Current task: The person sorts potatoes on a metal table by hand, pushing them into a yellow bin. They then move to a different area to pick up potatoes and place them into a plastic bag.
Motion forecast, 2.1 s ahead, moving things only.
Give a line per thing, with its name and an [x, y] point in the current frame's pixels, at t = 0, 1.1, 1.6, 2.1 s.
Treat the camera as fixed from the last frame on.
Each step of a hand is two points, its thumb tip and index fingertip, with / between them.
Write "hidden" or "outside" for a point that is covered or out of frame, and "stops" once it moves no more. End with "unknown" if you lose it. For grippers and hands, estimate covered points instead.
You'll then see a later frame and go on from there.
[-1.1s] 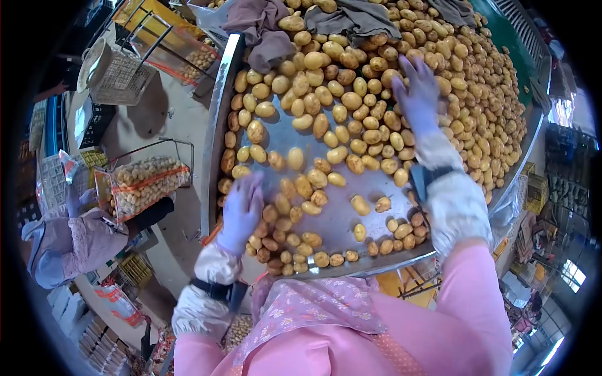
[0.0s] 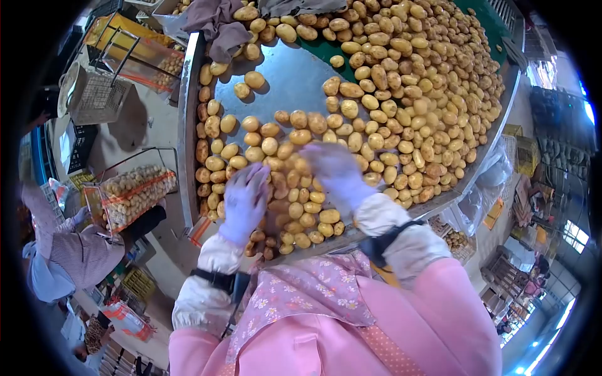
bunch of yellow potatoes: [301, 179] [303, 207] [291, 225] [287, 216]
yellow potato: hidden hidden [362, 189] [397, 244]
left hand: [262, 188]/[265, 171] [319, 219]/[324, 196] [245, 252]/[243, 238] [285, 245]/[284, 229]
right hand: [319, 160]/[313, 152] [348, 228]/[344, 215] [351, 201]/[351, 189] [401, 233]/[409, 220]

